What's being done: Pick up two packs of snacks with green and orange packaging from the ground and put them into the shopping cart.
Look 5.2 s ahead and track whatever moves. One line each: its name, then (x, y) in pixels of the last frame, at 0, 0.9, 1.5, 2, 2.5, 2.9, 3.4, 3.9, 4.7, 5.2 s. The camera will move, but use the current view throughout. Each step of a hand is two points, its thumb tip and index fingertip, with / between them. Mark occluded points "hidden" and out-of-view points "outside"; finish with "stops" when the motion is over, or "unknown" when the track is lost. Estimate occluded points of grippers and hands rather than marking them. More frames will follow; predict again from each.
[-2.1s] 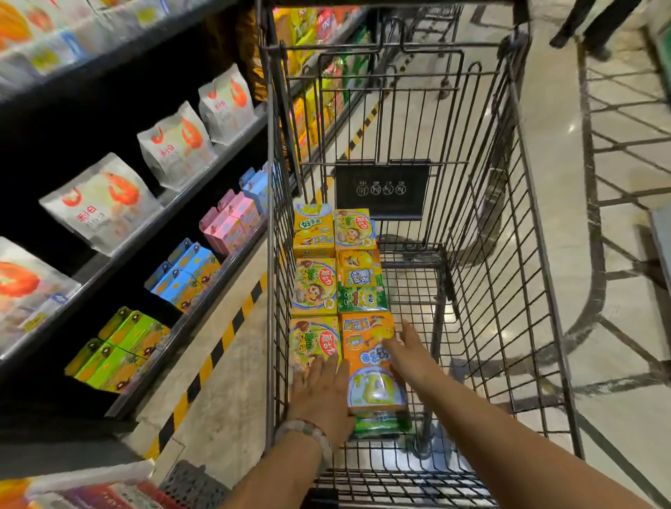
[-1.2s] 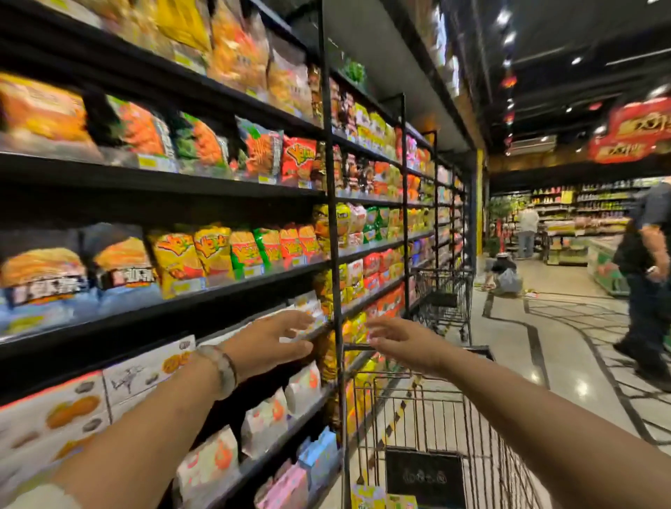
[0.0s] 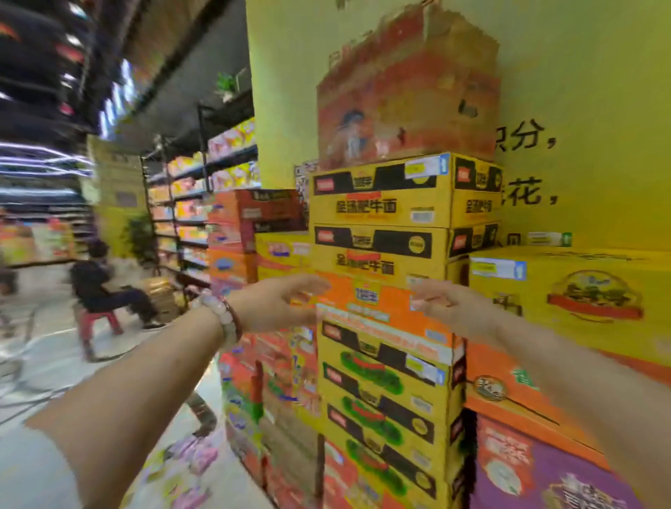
left hand: (324, 310)/(336, 282) (14, 342)/(15, 320) outside outside outside outside outside outside outside outside
right hand: (410, 298)/(402, 284) (98, 310)/(91, 305) outside outside outside outside outside outside outside outside

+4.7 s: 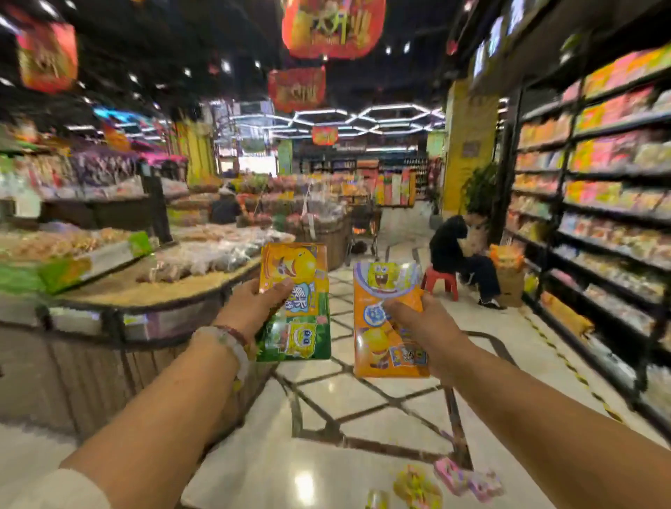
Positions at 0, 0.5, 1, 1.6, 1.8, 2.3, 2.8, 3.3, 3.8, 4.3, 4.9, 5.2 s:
green and orange SpongeBob snack box: (294, 301) (386, 172) (618, 190) hidden hidden hidden hidden hidden hidden hidden hidden hidden
orange SpongeBob snack box: (389, 319) (509, 177) outside hidden hidden hidden hidden hidden hidden hidden hidden hidden
left hand: (292, 273)/(292, 281) (401, 121)/(374, 139) outside/(621, 139) unknown
right hand: (383, 292)/(394, 284) (507, 138)/(512, 136) outside unknown

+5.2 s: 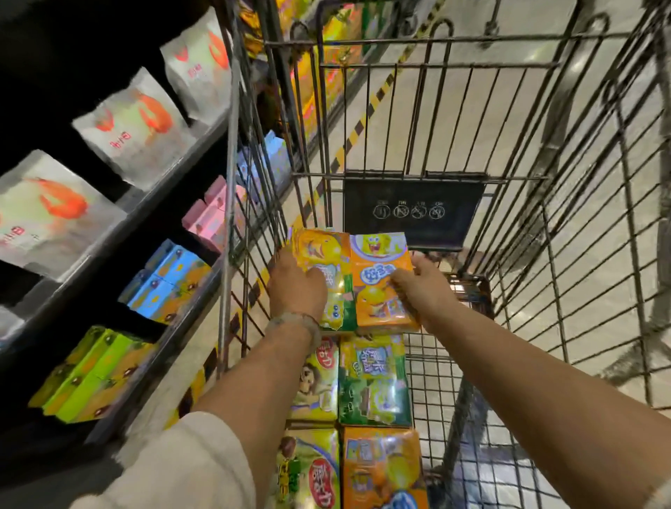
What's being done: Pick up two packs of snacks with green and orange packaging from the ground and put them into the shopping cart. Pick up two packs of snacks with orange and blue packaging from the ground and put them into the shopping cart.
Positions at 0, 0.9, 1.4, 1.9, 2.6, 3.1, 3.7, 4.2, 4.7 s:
green and orange SpongeBob snack box: (324, 278) (306, 257) (305, 247) (268, 290) hidden hidden hidden hidden hidden
orange SpongeBob snack box: (382, 281) (365, 257) (362, 254) (384, 291) hidden hidden hidden hidden hidden
left hand: (308, 268)/(292, 249) (338, 274)/(310, 252) (320, 277)/(305, 245) outside unknown
right hand: (387, 272)/(387, 267) (358, 278)/(388, 246) (359, 274)/(383, 242) (462, 102)/(439, 106) unknown

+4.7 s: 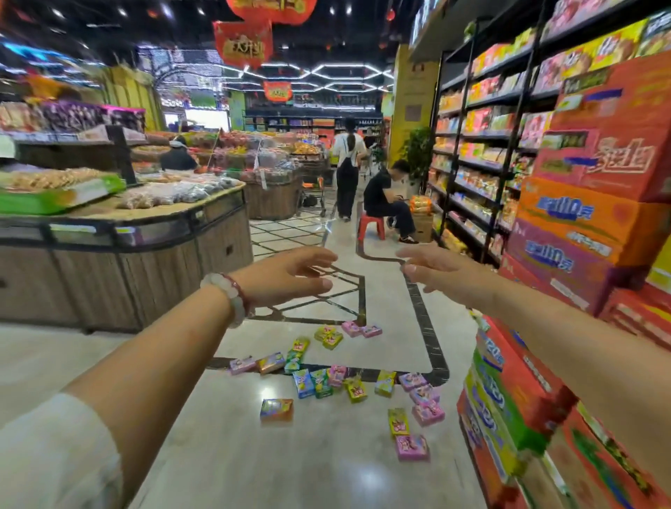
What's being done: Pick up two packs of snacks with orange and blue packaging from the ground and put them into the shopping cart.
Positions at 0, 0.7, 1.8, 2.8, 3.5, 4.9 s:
orange and blue SpongeBob snack box: (277, 409) (277, 409) (274, 409) (277, 406) (267, 318) (315, 133)
blue SpongeBob snack box: (304, 383) (304, 383) (299, 381) (296, 406) (296, 323) (364, 144)
left hand: (334, 281)/(340, 254) (296, 275)/(300, 268) (278, 403)/(280, 393) (280, 395)/(273, 402) (269, 310)/(267, 313) (320, 130)/(327, 130)
right hand: (405, 261)/(394, 251) (319, 271)/(316, 270) (301, 381)/(300, 377) (294, 396)/(298, 399) (293, 312)/(296, 314) (359, 131)/(370, 132)

